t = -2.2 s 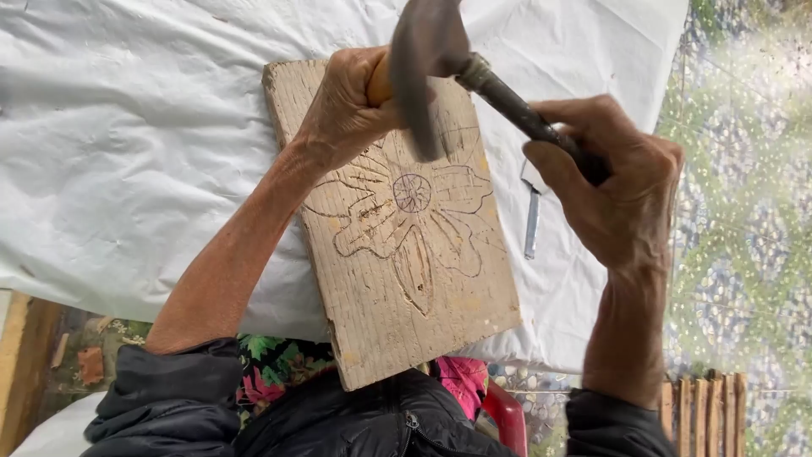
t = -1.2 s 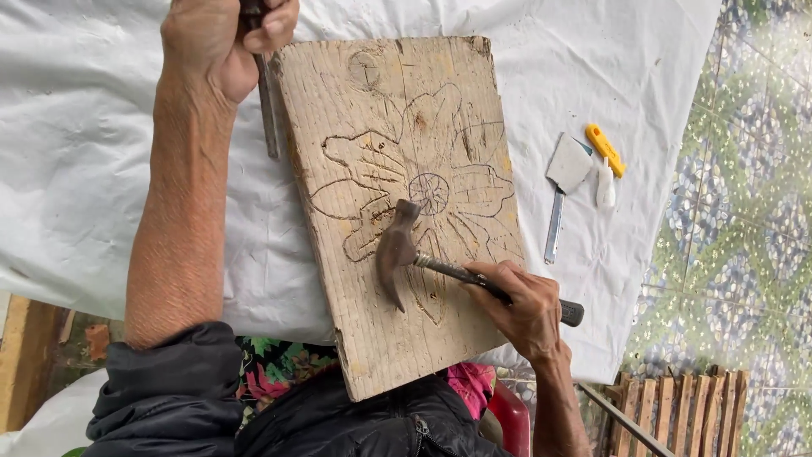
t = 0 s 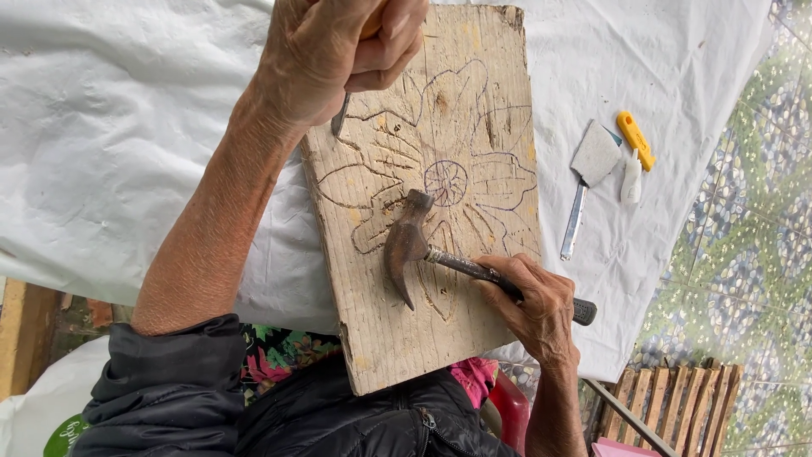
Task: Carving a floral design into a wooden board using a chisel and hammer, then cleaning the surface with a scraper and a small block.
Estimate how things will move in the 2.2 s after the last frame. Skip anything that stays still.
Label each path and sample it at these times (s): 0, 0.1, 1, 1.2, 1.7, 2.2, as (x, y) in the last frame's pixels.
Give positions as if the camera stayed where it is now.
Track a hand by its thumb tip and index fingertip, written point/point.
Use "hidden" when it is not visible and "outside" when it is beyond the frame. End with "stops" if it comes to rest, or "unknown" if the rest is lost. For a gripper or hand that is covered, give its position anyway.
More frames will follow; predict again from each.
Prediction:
chisel with wooden handle: (358, 57) (358, 62) (363, 76) (365, 78) (363, 86) (358, 55)
left hand: outside/(377, 35) outside/(381, 35) outside/(393, 51) outside/(400, 53) outside/(394, 69) outside/(379, 36)

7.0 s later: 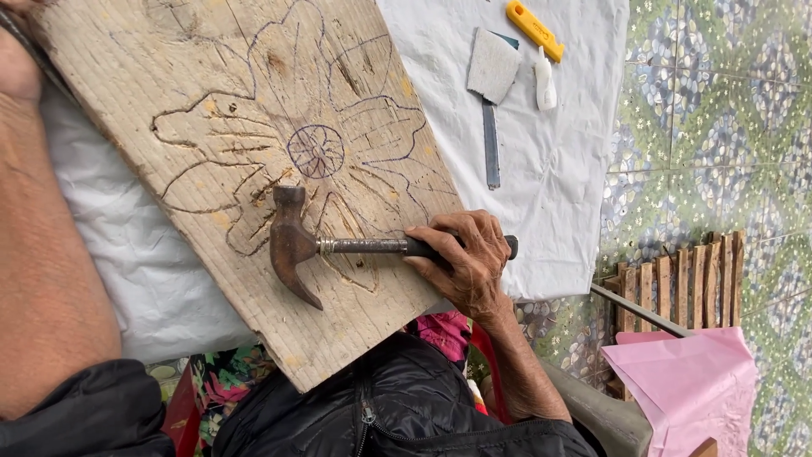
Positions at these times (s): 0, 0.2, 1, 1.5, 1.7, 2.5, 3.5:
claw hammer with black handle: (368, 246) (369, 265) (390, 308) (561, 246) (576, 238) (563, 292) (563, 292)
right hand: (408, 254)/(411, 231) (407, 262)/(412, 238) (420, 279)/(431, 254) (565, 255)/(581, 251) (574, 248)/(589, 247) (332, 337)/(325, 282) (476, 76)/(518, 35)

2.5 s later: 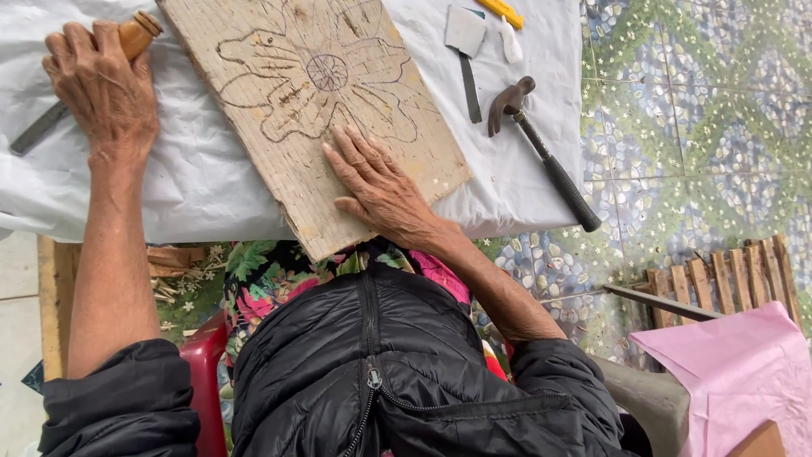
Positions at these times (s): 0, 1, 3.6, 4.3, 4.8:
folded gray sandpaper piece: (466, 30) (465, 28) (248, 117) (254, 58) (236, 49)
left hand: (149, 51)/(110, 37) (148, 55)/(120, 48) (155, 47)/(94, 13) (151, 45)/(84, 4) (153, 53)/(110, 27)
right hand: (334, 204)/(327, 150) (451, 39)/(480, 7) (247, 107)/(265, 118) (266, 40)/(260, 55) (243, 54)/(243, 51)

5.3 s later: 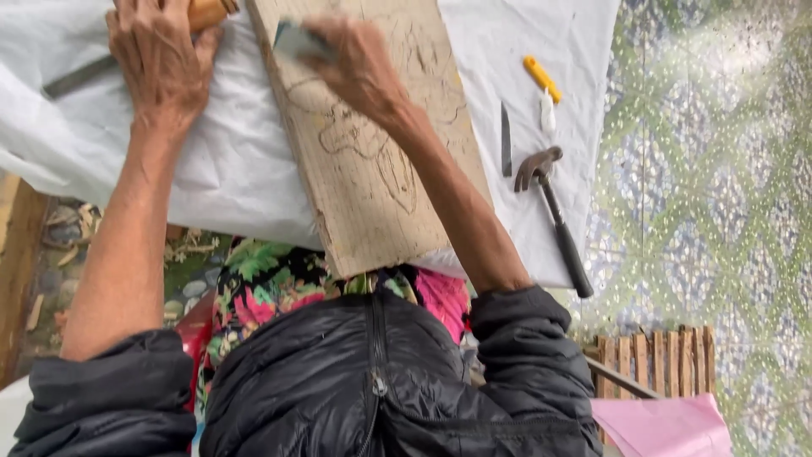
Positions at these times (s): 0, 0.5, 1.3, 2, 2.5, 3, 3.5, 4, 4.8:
chisel with wooden handle: (140, 48) (144, 47) (140, 52) (137, 40) (143, 44) (144, 30) (141, 40) (146, 36) (162, 26)
folded gray sandpaper piece: (302, 42) (290, 64) (334, 84) (395, 138) (396, 114) (417, 173) (448, 112) (445, 125) (433, 170)
left hand: (217, 14)/outside (219, 17)/outside (216, 24)/outside (209, 20)/outside (210, 23)/outside (207, 11)/outside (213, 20)/(186, 5) (212, 24)/(188, 5) (211, 20)/(194, 9)
right hand: (301, 42)/(302, 42) (292, 65)/(286, 65) (348, 77)/(337, 82) (387, 142)/(380, 137) (403, 116)/(394, 113) (428, 185)/(413, 183) (453, 119)/(458, 117) (459, 114)/(457, 109) (444, 172)/(436, 163)

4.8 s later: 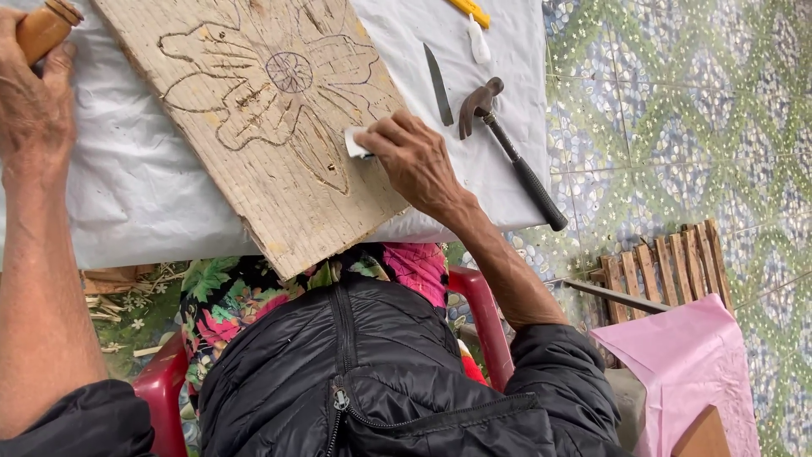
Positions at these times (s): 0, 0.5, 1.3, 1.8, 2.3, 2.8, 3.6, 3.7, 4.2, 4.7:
chisel with wooden handle: (13, 61) (1, 87) outside outside outside stops
folded gray sandpaper piece: (360, 142) (477, 164) stops
left hand: (69, 40)/(42, 32) (73, 41)/(29, 30) (72, 40)/(16, 21) (71, 41)/(15, 22) (68, 42)/(17, 19) (68, 39)/(10, 5) (69, 34)/outside (68, 34)/outside (69, 35)/outside (70, 34)/outside
right hand: (372, 141)/(362, 134) (475, 166)/(481, 148) (471, 169)/(489, 142) (471, 167)/(478, 145) stops

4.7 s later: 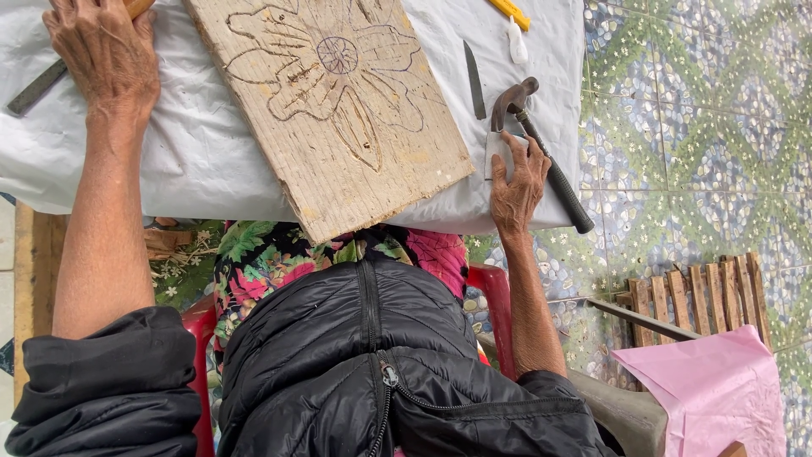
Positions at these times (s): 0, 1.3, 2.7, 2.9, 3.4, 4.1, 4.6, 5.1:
left hand: (149, 4)/outside (147, 6)/(112, 7) (147, 5)/outside (146, 5)/outside (146, 2)/outside (147, 3)/outside (148, 5)/outside (150, 5)/outside

